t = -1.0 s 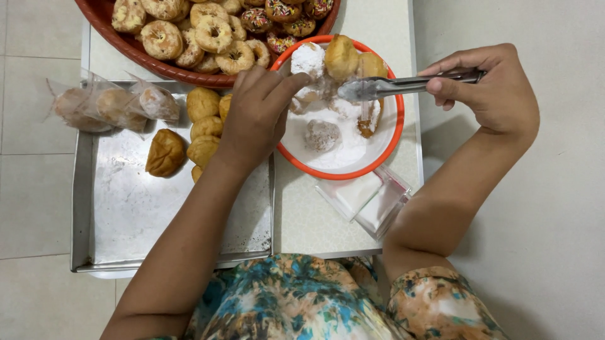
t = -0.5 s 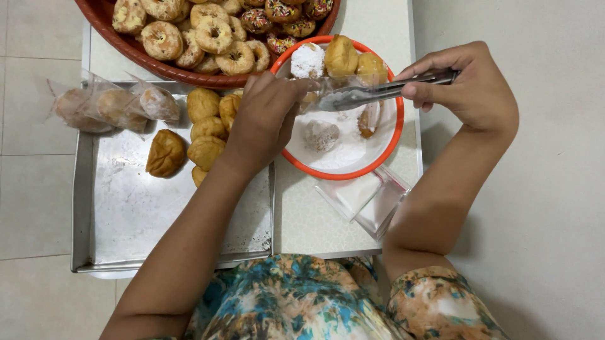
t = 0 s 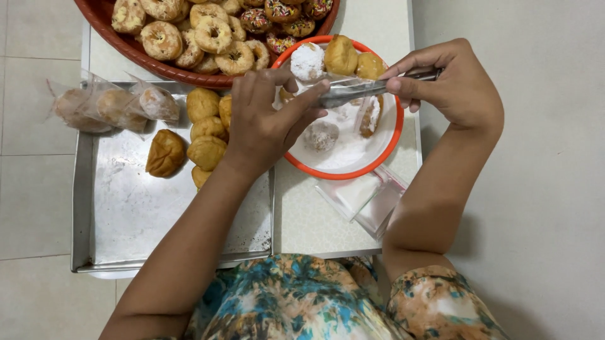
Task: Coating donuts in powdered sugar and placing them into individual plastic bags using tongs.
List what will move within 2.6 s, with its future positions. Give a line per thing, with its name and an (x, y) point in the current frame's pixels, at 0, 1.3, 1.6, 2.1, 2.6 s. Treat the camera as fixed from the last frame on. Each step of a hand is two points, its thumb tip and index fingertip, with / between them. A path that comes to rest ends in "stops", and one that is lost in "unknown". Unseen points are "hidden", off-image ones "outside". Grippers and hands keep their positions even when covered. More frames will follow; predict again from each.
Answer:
left hand: (325, 108)/(324, 83) (322, 105)/(315, 93) (318, 101)/(315, 85) (310, 92)/(301, 93) (307, 92)/(297, 91)
right hand: (383, 85)/(380, 80) (380, 98)/(379, 81) (385, 93)/(385, 75) (386, 94)/(387, 74) (389, 84)/(392, 80)

